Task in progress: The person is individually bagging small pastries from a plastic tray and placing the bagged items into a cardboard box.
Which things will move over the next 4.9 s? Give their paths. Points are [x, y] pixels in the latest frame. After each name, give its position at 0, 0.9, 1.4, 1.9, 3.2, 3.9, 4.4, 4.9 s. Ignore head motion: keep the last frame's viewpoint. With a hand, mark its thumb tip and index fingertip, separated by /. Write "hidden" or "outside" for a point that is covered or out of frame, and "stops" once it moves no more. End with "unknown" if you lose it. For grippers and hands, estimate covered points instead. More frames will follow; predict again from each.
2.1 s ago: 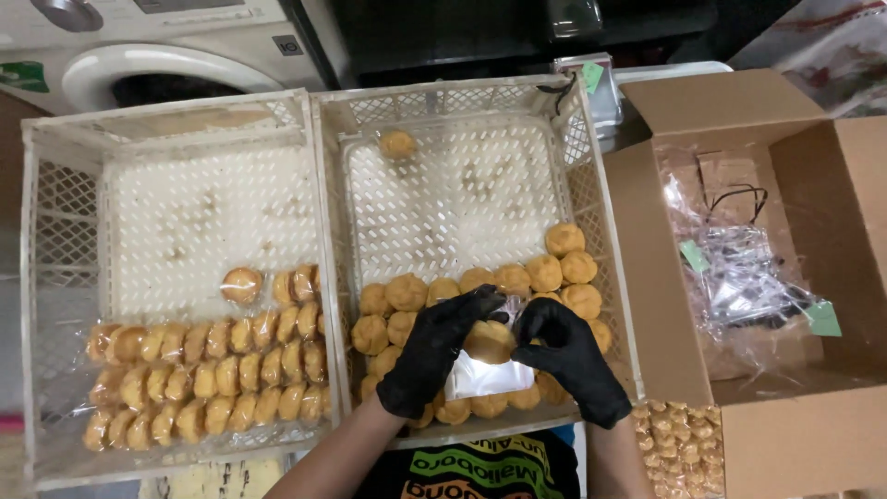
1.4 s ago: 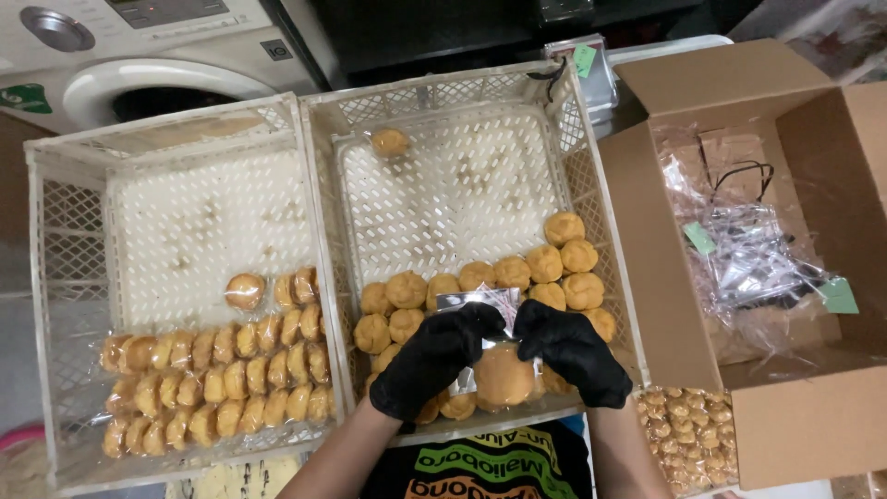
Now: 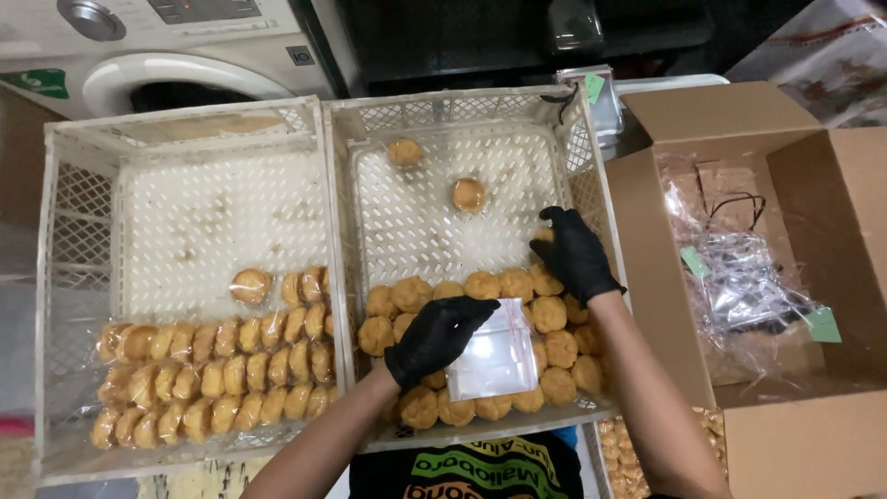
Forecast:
round golden pastry: [546, 238] [555, 331] [522, 340] [561, 318] [533, 334] [529, 332] [513, 340] [509, 349]
small clear plastic bag: hidden hidden [491, 343] [518, 334] [504, 341] [504, 343] [508, 343] [512, 348]
left hand: [489, 315]/[498, 309] [481, 311]/[473, 284] [476, 313]/[479, 301] [502, 321]/[505, 312] [529, 355]/[522, 311] [532, 353]/[524, 316] [529, 350]/[528, 322] [532, 340]/[525, 310]
right hand: [533, 242]/[542, 213] [540, 328]/[550, 298] [504, 341]/[513, 311] [564, 305]/[580, 289] [537, 345]/[536, 318] [541, 345]/[544, 318] [544, 347]/[531, 327] [534, 335]/[530, 320]

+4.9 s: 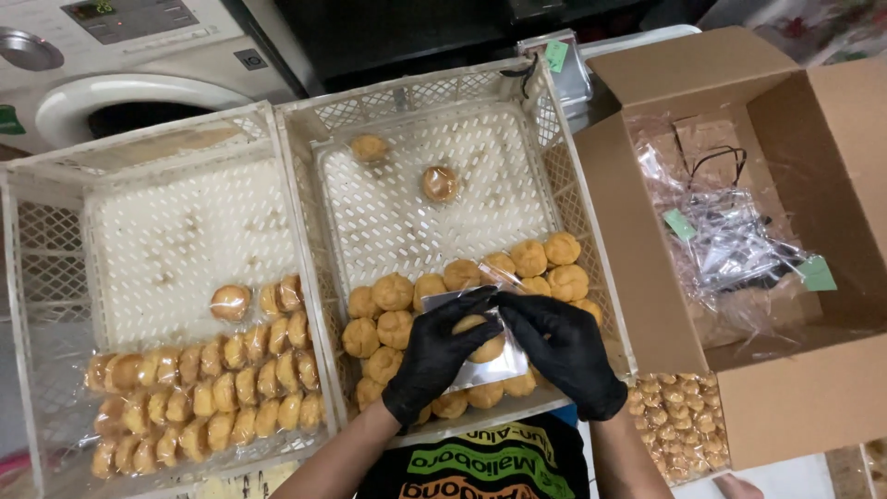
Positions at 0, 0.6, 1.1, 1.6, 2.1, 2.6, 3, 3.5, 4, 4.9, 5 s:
round golden pastry: [480, 338] [486, 343] [467, 321] [475, 326] [481, 330] [500, 364] [467, 147] stops
round golden pastry: [561, 248] [561, 248] [561, 248] [561, 248] [561, 248] [561, 248] [557, 254] [550, 262] [542, 272] [499, 292] [498, 294]
small clear plastic bag: [481, 337] [486, 340] [470, 315] [477, 321] [481, 323] [499, 358] [468, 149] stops
small clear plastic bag: hidden hidden hidden hidden hidden hidden hidden hidden [480, 333] [471, 317] [470, 317]
left hand: [504, 326]/[495, 295] [493, 324]/[493, 289] [459, 297]/[476, 281] [459, 294]/[472, 275] [472, 301]/[484, 280] [497, 367]/[491, 308] [474, 306]/[452, 283] [465, 303]/[463, 274] [474, 300]/[471, 294] [490, 311]/[487, 288] [493, 312]/[481, 287]
right hand: [504, 321]/[499, 306] [569, 275]/[583, 267] [713, 170]/[712, 157] [494, 329]/[506, 301] [505, 319]/[508, 288] [530, 317]/[521, 315] [528, 244]/[529, 228] [507, 258]/[506, 229] [536, 264]/[536, 237] [509, 299]/[514, 266] [513, 305]/[521, 271]

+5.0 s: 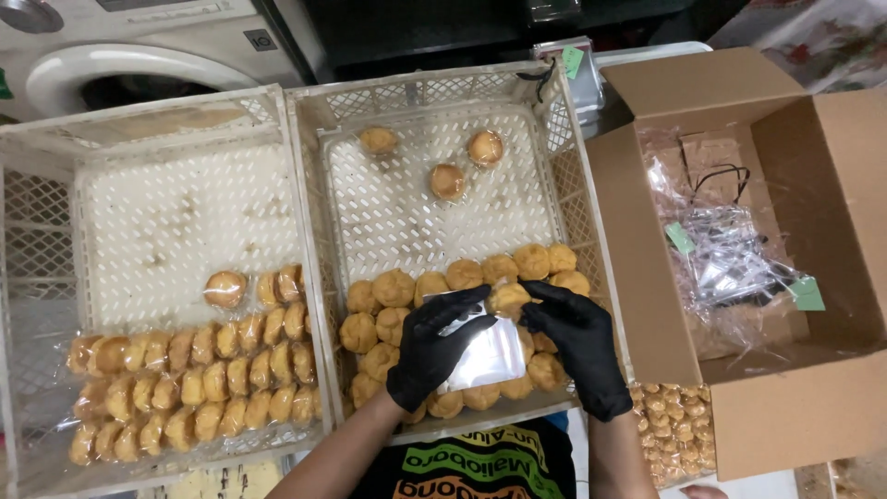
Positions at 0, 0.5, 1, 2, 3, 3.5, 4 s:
round golden pastry: [507, 299] [491, 332] [487, 353] [491, 359] [469, 329] [491, 330] [499, 350]
small clear plastic bag: [478, 322] [481, 340] [488, 351] [491, 352] [472, 324] [491, 325] [499, 346]
left hand: [502, 318]/[492, 292] [513, 338]/[504, 307] [506, 334]/[503, 307] [494, 339]/[498, 306] [458, 302]/[476, 280] [457, 308]/[476, 301] [493, 347]/[484, 313]
right hand: [521, 311]/[530, 278] [510, 335]/[498, 322] [522, 325]/[520, 351] [504, 315]/[516, 303] [550, 294]/[546, 299] [510, 317]/[507, 286] [518, 335]/[515, 325]

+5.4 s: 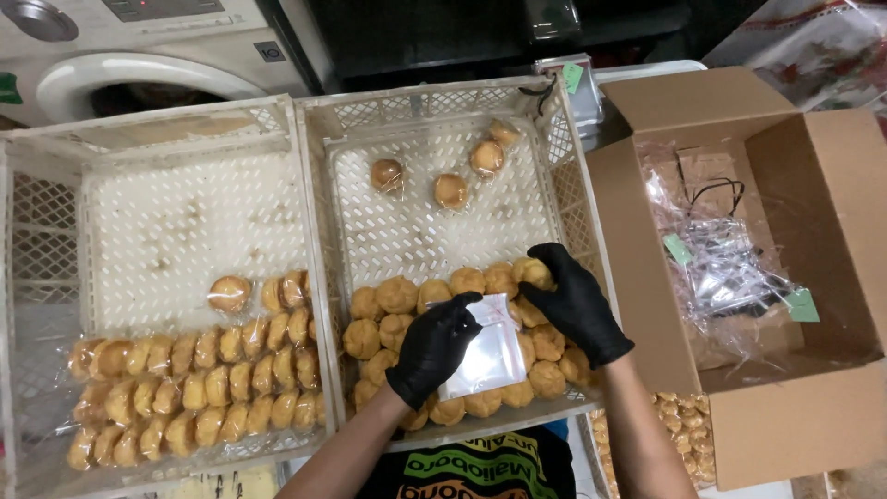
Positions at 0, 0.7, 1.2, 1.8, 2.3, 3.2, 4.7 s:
round golden pastry: [534, 274] [535, 290] [507, 304] [500, 313] [484, 341] [487, 347] [492, 341]
small clear plastic bag: [486, 347] [487, 329] [484, 331] [478, 328] [481, 343] [488, 343] [491, 336]
left hand: [477, 328]/[479, 300] [471, 306]/[481, 293] [479, 317]/[491, 297] [503, 332]/[490, 295] [511, 349]/[501, 322] [503, 334]/[503, 303] [467, 309]/[485, 288]
right hand: [517, 290]/[526, 253] [537, 286]/[548, 260] [514, 289]/[521, 277] [506, 330]/[512, 305] [503, 344]/[493, 341] [531, 293]/[541, 284] [517, 327]/[509, 319]

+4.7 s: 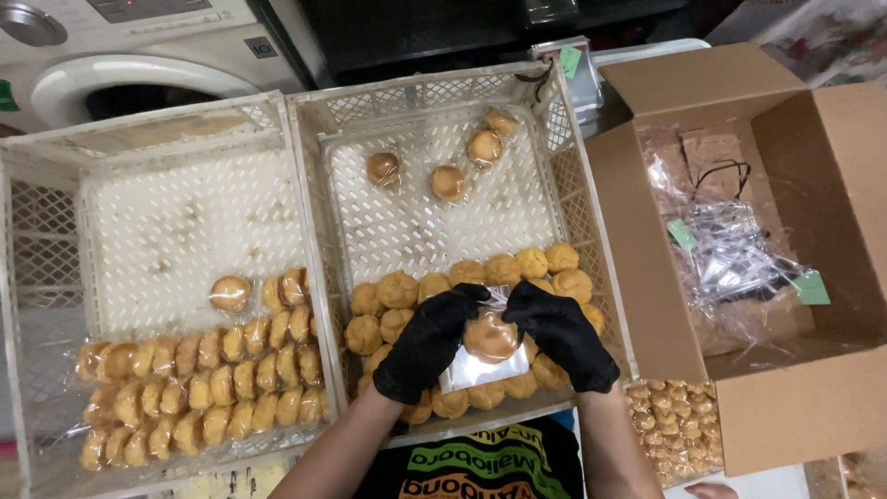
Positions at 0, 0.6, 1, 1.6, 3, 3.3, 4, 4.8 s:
round golden pastry: [491, 335] [505, 320] [516, 181] stops
round golden pastry: [502, 270] [502, 270] [502, 270] [510, 276] [505, 294] [502, 292] [510, 317] [503, 306]
small clear plastic bag: [491, 330] [502, 316] [516, 183] stops
small clear plastic bag: hidden hidden hidden [489, 339] [483, 325] [472, 313] [479, 329] [487, 318]
left hand: [467, 303]/[485, 281] [483, 305]/[466, 261] [479, 315]/[461, 293] [489, 323]/[483, 305] [489, 305]/[494, 288] [495, 314]/[483, 290] [511, 334]/[500, 301] [481, 308]/[495, 302]
right hand: [518, 319]/[509, 312] [520, 307]/[521, 290] [559, 254]/[562, 239] [507, 289]/[517, 268] [520, 284]/[527, 274] [511, 307]/[524, 275] [509, 327]/[515, 304] [503, 323]/[517, 296]

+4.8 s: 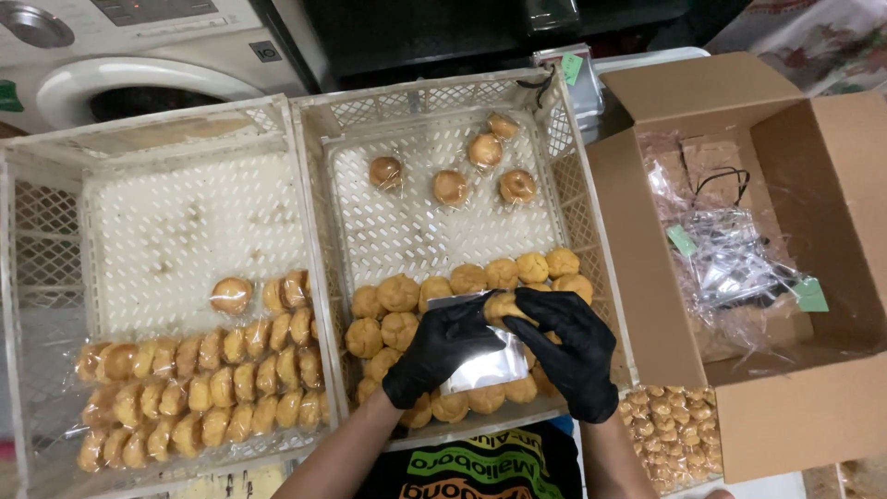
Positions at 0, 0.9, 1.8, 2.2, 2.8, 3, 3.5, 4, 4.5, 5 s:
round golden pastry: [504, 308] [497, 331] [492, 337] [486, 330] [488, 346] [490, 347] [478, 330] [470, 328] [478, 331] [487, 331]
small clear plastic bag: [488, 320] [480, 339] [484, 341] [482, 334] [488, 342] [492, 342] [480, 324] [472, 323] [480, 323] [487, 327]
left hand: [482, 310]/[496, 304] [514, 351]/[506, 302] [518, 353]/[510, 313] [514, 344]/[502, 310] [504, 333]/[500, 297] [505, 333]/[503, 295] [484, 315]/[484, 278] [460, 302]/[471, 282] [475, 306]/[478, 282] [469, 297]/[483, 289]
right hand: [505, 325]/[519, 298] [506, 336]/[502, 316] [512, 343]/[506, 327] [501, 330]/[504, 318] [498, 309]/[507, 298] [514, 300]/[524, 294] [740, 222]/[740, 217] [499, 320]/[509, 306] [493, 320]/[507, 304] [510, 316]/[505, 303]

